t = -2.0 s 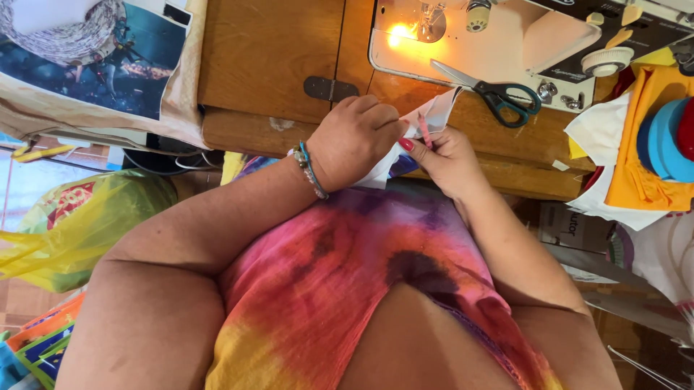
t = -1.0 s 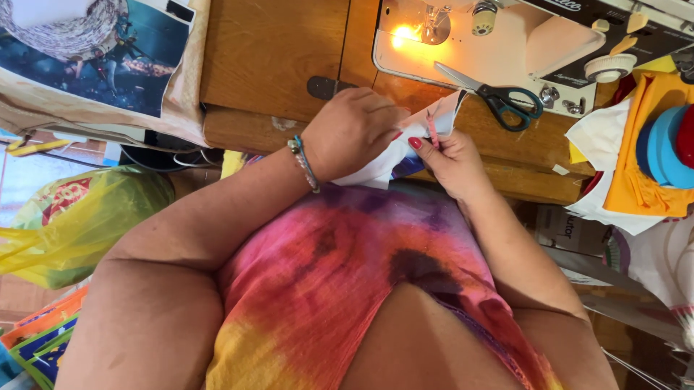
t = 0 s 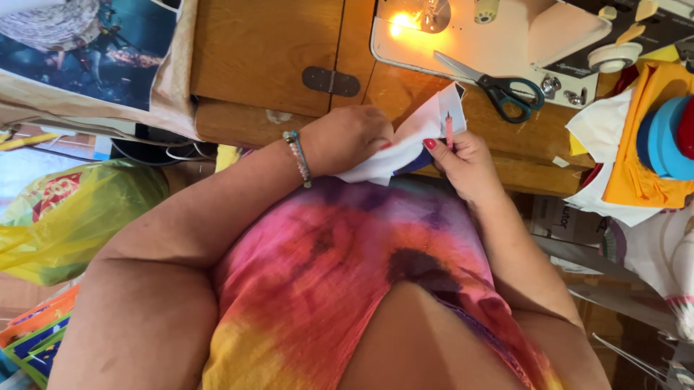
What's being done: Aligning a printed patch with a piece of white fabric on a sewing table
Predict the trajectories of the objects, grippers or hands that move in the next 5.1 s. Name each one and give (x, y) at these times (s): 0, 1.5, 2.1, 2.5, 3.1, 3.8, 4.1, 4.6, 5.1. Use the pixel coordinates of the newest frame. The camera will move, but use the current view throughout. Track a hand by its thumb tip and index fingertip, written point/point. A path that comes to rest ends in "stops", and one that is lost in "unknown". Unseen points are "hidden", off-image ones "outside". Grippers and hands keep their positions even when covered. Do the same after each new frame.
white fabric with blue printed patch: (406, 146) (413, 142) (395, 152) (391, 155) (359, 76) (426, 70) (414, 150) (430, 100) (440, 108)
pink seam ripper: (449, 130) (484, 88) (431, 73) stops
left hand: (392, 140)/(386, 139) (412, 122)/(414, 125) (408, 113)/(413, 107) (356, 142)/(363, 129) (343, 58)/(345, 49) (391, 141)/(398, 104) (350, 199)/(369, 183) (405, 89)/(436, 49) (453, 77)/(483, 62)
right hand: (431, 140)/(434, 153) (476, 104)/(473, 97) (404, 125)/(405, 116) (435, 91)/(429, 93) (426, 97)/(422, 101) (448, 92)/(454, 94) (450, 119)/(450, 119) (473, 81)/(464, 76) (447, 77)/(444, 73)

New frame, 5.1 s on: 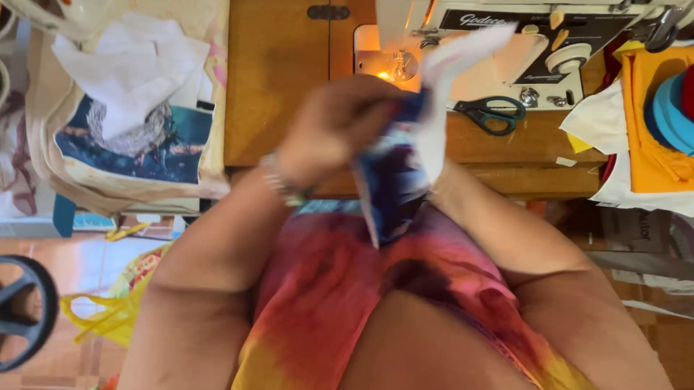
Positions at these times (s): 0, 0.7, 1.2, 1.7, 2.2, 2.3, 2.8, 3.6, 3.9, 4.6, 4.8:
white fabric with blue printed patch: (407, 141) (370, 156) (360, 163) (379, 169) (382, 165) (379, 165) (367, 172) (378, 179) stops
left hand: (391, 115)/(411, 100) (348, 181)/(357, 153) (332, 159)/(342, 158) (318, 90)/(317, 69) (325, 148)/(328, 160) (317, 161)/(325, 167) (339, 161)/(346, 155) (371, 185)/(369, 168) (376, 183)/(373, 172) (376, 184)/(374, 168) (377, 177)/(374, 163)
right hand: (416, 116)/(414, 114) (400, 135)/(395, 138) (398, 134)/(399, 142) (395, 143)/(401, 143) (399, 155)/(391, 138) (400, 156)/(391, 137) (393, 147)/(389, 148) (398, 154)/(399, 156) (391, 154)/(394, 159) (380, 154)/(386, 159) (382, 153)/(387, 158)

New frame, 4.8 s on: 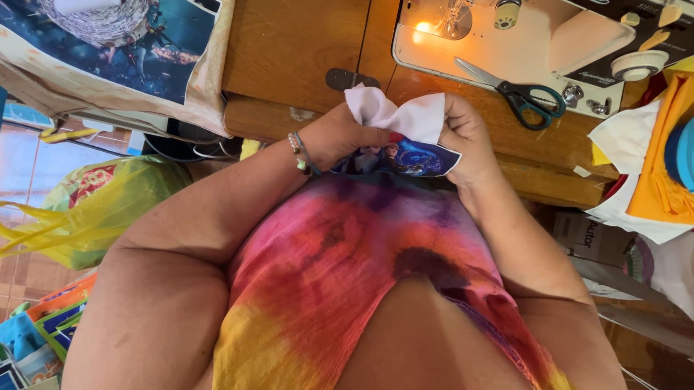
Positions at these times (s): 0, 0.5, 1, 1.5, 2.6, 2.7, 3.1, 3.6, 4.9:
left hand: (401, 136)/(398, 118) (400, 146)/(397, 127) (397, 135)/(394, 119) (394, 142)/(393, 130) (398, 125)/(388, 121) (402, 124)/(391, 120) (400, 130)/(389, 131) (398, 139)/(395, 126) (395, 141)/(375, 133)
right hand: (421, 110)/(423, 117) (419, 111)/(421, 117) (414, 116)/(415, 119) (415, 132)/(413, 125) (419, 126)/(419, 118) (416, 126)/(417, 118) (412, 133)/(414, 117) (413, 133)/(414, 119) (415, 135)/(417, 132)

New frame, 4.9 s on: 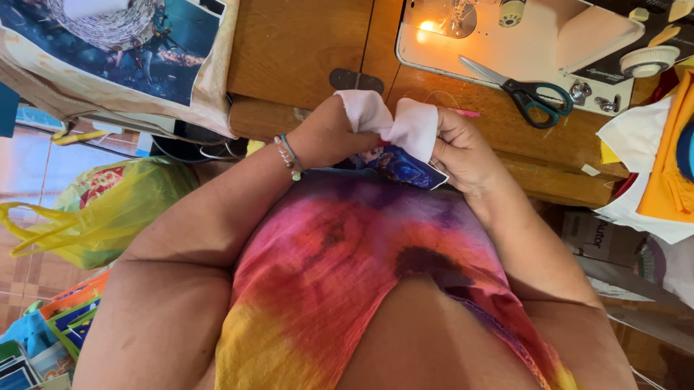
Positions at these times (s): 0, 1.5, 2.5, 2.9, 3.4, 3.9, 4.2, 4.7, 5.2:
white fabric with blue printed patch: (397, 138) (400, 133) (404, 137) (396, 122) (405, 127) (403, 128) (406, 134) stops
left hand: (399, 141)/(380, 133) (393, 137)/(393, 121) (384, 141)/(398, 123) (372, 124)/(391, 111) (419, 133)/(414, 120) (411, 130)/(406, 121) (407, 136)/(403, 126) (393, 132)/(395, 121) (407, 146)/(403, 130)
right hand: (419, 135)/(421, 132) (405, 150)/(407, 137) (431, 126)/(431, 119) (432, 115)/(419, 86) (432, 121)/(424, 106) (425, 129)/(423, 111) (420, 135)/(421, 117) (417, 133)/(415, 115) (424, 136)/(423, 120)

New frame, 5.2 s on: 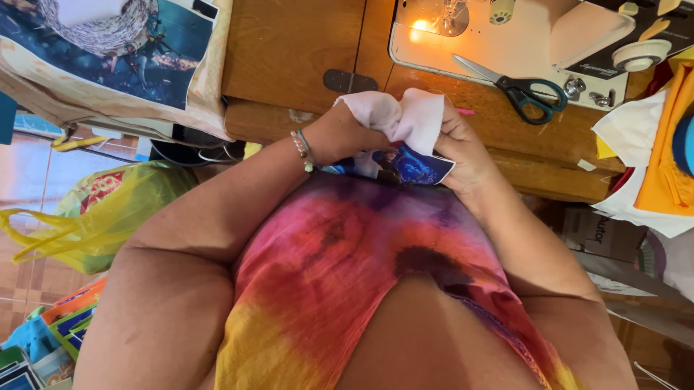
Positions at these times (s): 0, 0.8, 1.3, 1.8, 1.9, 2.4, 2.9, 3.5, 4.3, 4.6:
white fabric with blue printed patch: (397, 134) (369, 112) (375, 128) (377, 138) (381, 140) (396, 124) (388, 109) stops
left hand: (400, 146)/(397, 130) (376, 117)/(372, 104) (368, 124)/(364, 116) (369, 139)/(361, 112) (380, 139)/(373, 112) (390, 119)/(378, 99) (380, 98)/(373, 86) (402, 107)/(395, 113) (375, 100)/(382, 101) (385, 109)/(382, 105)
right hand: (417, 136)/(415, 120) (544, 107)/(539, 89) (406, 121)/(404, 100) (406, 150)/(395, 140) (401, 150)/(386, 133) (428, 152)/(421, 122) (430, 95)/(423, 115) (425, 101)/(425, 122) (425, 100)/(432, 119) (431, 97)/(434, 115)

